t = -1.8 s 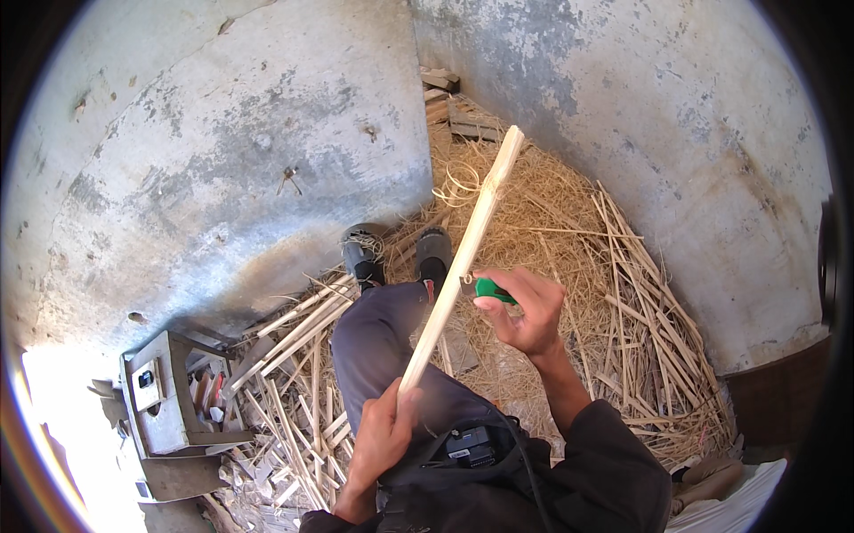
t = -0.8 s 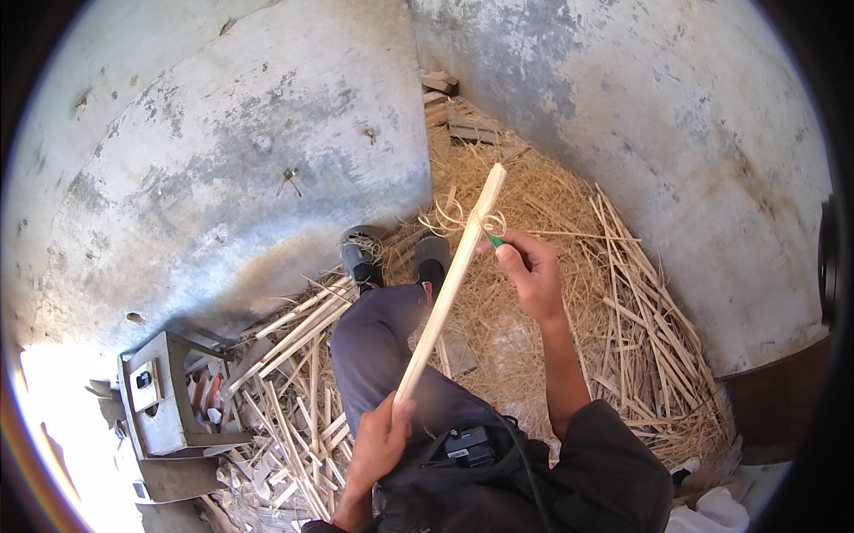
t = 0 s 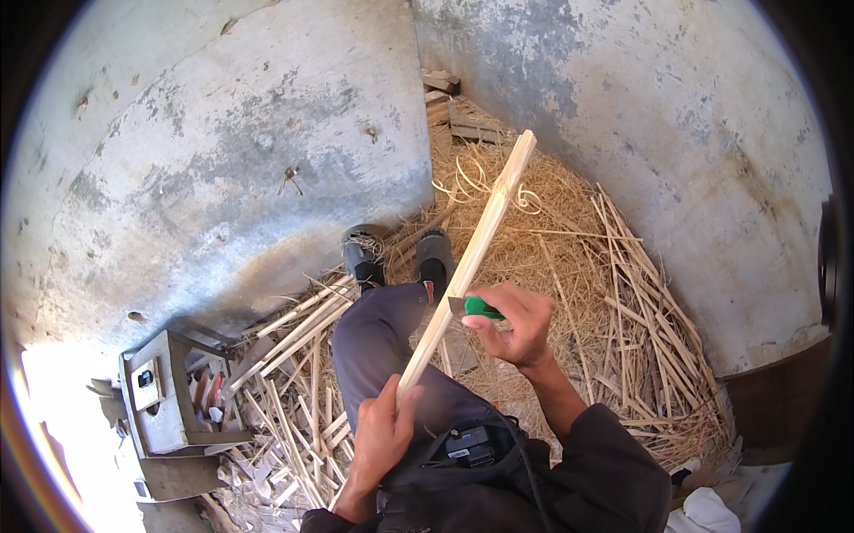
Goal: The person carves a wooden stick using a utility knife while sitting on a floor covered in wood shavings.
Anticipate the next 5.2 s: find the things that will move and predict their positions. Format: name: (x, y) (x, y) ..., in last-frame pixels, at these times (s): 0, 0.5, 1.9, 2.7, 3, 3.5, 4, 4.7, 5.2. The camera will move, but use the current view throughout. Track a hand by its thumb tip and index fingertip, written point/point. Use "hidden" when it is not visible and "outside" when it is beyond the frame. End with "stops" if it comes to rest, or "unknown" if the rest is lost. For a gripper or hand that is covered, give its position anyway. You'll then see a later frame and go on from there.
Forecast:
long pale wooden stick: (450, 300) (450, 307) (444, 309) (455, 316) (456, 330) (450, 313) (450, 327) (443, 332) (443, 328)
green utility knife: (476, 306) (491, 285) (528, 259) (514, 270) (537, 254) (484, 300) (505, 272) (510, 258) (507, 263)
right hand: (459, 320)/(470, 291) (476, 293)/(486, 273) (519, 266)/(516, 257) (495, 280)/(507, 264) (519, 255)/(528, 246) (468, 310)/(481, 291) (490, 278)/(502, 265) (499, 260)/(505, 250) (513, 257)/(498, 278)

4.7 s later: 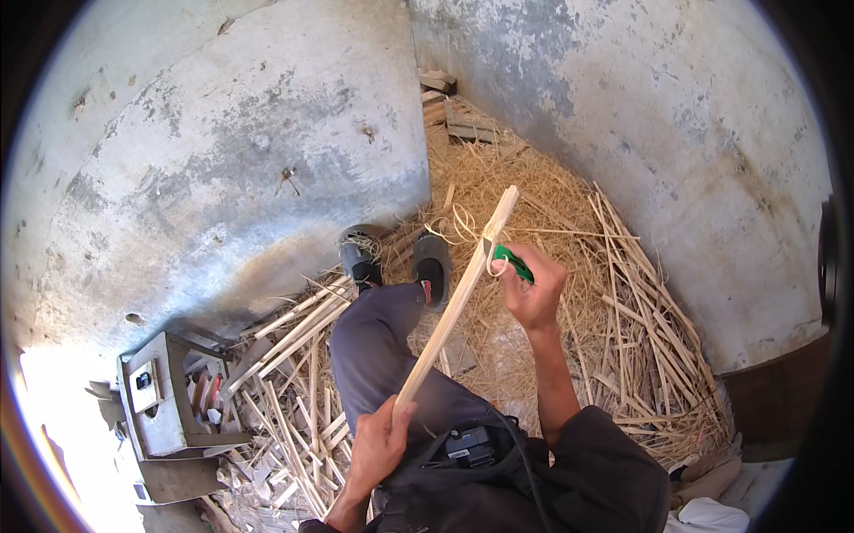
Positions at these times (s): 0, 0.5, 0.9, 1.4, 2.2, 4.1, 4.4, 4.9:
long pale wooden stick: (440, 332) (440, 328) (422, 305) (431, 325) (443, 326) (337, 308) (388, 275) (460, 275)
green utility knife: (507, 257) (504, 262) (511, 283) (493, 244) (553, 239) (631, 239) (526, 258) (494, 270)
left hand: (409, 403)/(407, 410) (411, 396)/(411, 411) (398, 379)/(391, 391) (401, 393)/(392, 400) (401, 392)/(398, 417) (332, 373)/(345, 402) (368, 347)/(379, 371) (429, 352)/(429, 344)
right hand: (496, 259)/(502, 249) (510, 255)/(495, 277) (485, 280)/(491, 259) (492, 252)/(494, 241) (544, 236)/(543, 251) (649, 224)/(646, 230) (508, 255)/(513, 234) (469, 259)/(443, 270)

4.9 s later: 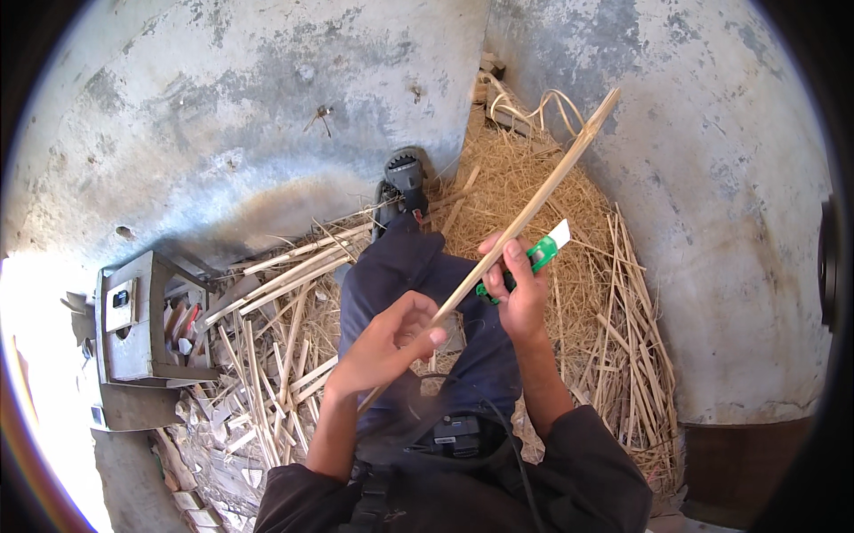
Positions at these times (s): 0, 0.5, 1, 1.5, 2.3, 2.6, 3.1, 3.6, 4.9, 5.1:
long pale wooden stick: (492, 257) (514, 257) (525, 246) (519, 215) (509, 219) (509, 223) (505, 228) (502, 251) (493, 262) (491, 269)
green utility knife: (528, 261) (559, 246) (493, 304) (484, 298) (482, 296) (482, 299) (484, 295) (540, 250) (542, 245) (553, 232)
left hand: (440, 328)/(440, 320) (423, 337)/(447, 345) (421, 334)/(448, 323) (419, 331)/(438, 305) (406, 339)/(426, 317) (407, 344)/(424, 322) (405, 348)/(422, 330) (403, 363)/(410, 350) (398, 369)/(396, 380) (398, 376)/(396, 386)
right hand: (507, 243)/(476, 247) (563, 226)/(532, 218) (477, 318)/(488, 291) (463, 315)/(480, 277) (463, 308)/(483, 275) (463, 311)/(482, 278) (463, 305)/(481, 278) (527, 252)/(533, 242) (518, 246)/(534, 235) (535, 229)/(547, 222)

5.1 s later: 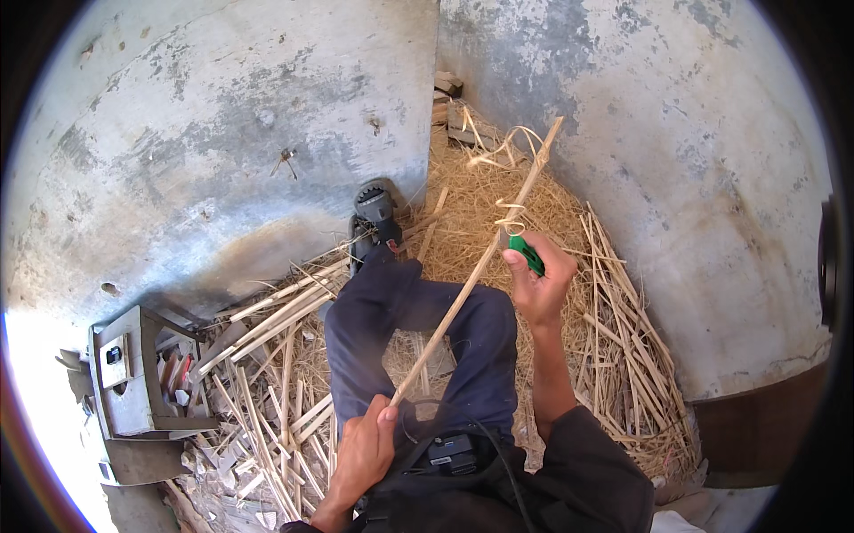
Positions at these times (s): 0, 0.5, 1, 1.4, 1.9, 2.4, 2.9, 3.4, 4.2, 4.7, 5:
long pale wooden stick: (466, 292) (460, 299) (412, 277) (517, 346) (482, 325) (388, 241) (444, 237) (456, 232) (454, 245) (458, 250) (454, 253)
green utility knife: (520, 248) (536, 207) (484, 233) (414, 214) (394, 231) (457, 245) (467, 317) (437, 338) (448, 327) stops
left hand: (390, 406)/(389, 416) (383, 413)/(385, 429) (365, 383)/(366, 393) (439, 390)/(427, 383) (423, 367)/(405, 364) (341, 355)/(342, 365) (380, 361)/(390, 382) (386, 367)/(399, 388) (388, 374)/(395, 391) stops
right hand: (501, 248)/(514, 239) (520, 203)/(523, 205) (485, 210)/(463, 218) (406, 185)/(386, 202) (390, 200)/(369, 220) (456, 221)/(436, 225) (453, 330)/(459, 305) (421, 355)/(432, 323) (433, 341)/(447, 311) stops

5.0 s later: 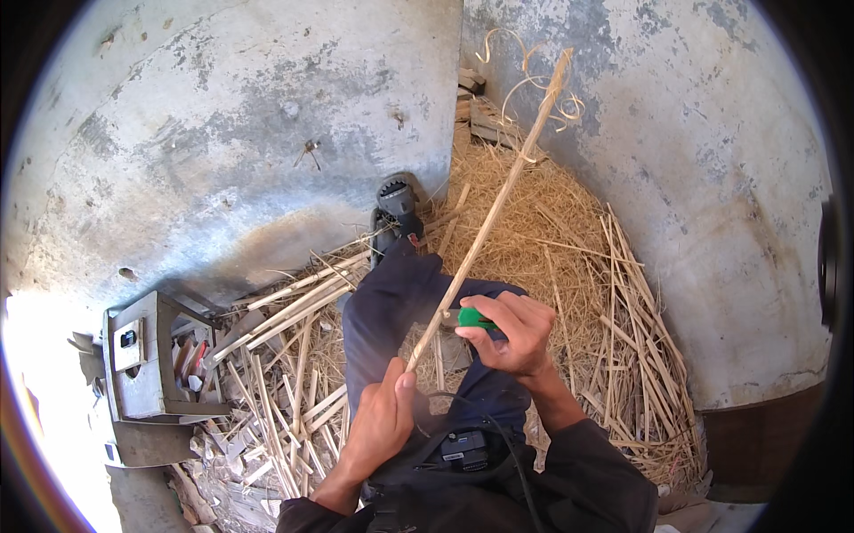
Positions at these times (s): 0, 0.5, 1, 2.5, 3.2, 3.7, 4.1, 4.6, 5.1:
long pale wooden stick: (476, 247) (464, 258) (459, 273) (454, 284) (470, 244) (475, 241) (478, 242) (472, 247) (467, 261)
green utility knife: (470, 317) (479, 289) (500, 257) (520, 243) (460, 322) (454, 336) (458, 335) (457, 331) (487, 289)
left hand: (405, 370)/(409, 385) (401, 378)/(398, 385) (397, 384)/(397, 396) (394, 385)/(397, 402) (409, 355)/(410, 359) (412, 360)/(407, 361) (410, 363)/(406, 373) (407, 369)/(401, 371) (405, 385)/(398, 386)
right hand: (455, 329)/(469, 301) (463, 298)/(475, 278) (484, 261)/(495, 248) (529, 223)/(502, 237) (447, 334)/(457, 309) (438, 352)/(445, 318) (441, 350)/(452, 317) (442, 346)/(454, 313) (472, 294)/(484, 271)

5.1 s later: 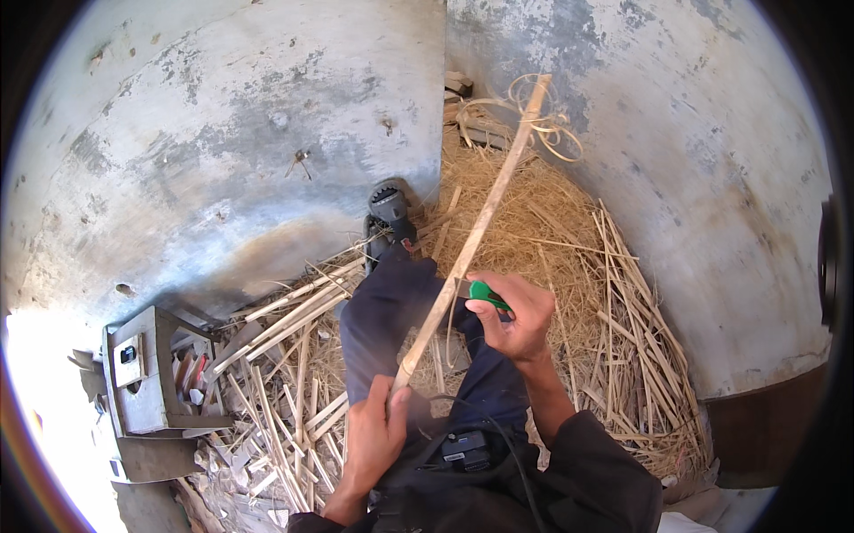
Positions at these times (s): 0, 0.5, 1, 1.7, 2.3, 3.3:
long pale wooden stick: (462, 264) (455, 277) (456, 296) (463, 296) (441, 280) (455, 293)
green utility knife: (482, 290) (501, 251) (530, 212) (529, 220) (498, 243) (530, 221)
left hand: (405, 388)/(398, 390) (399, 397)/(393, 405) (400, 407)/(392, 410) (400, 400)/(398, 414) (391, 375)/(403, 402) (398, 378)/(406, 405)
right hand: (467, 296)/(479, 273) (486, 256)/(496, 240) (516, 211)/(522, 201) (543, 194)/(518, 219) (485, 246)/(480, 239) (513, 205)/(506, 208)

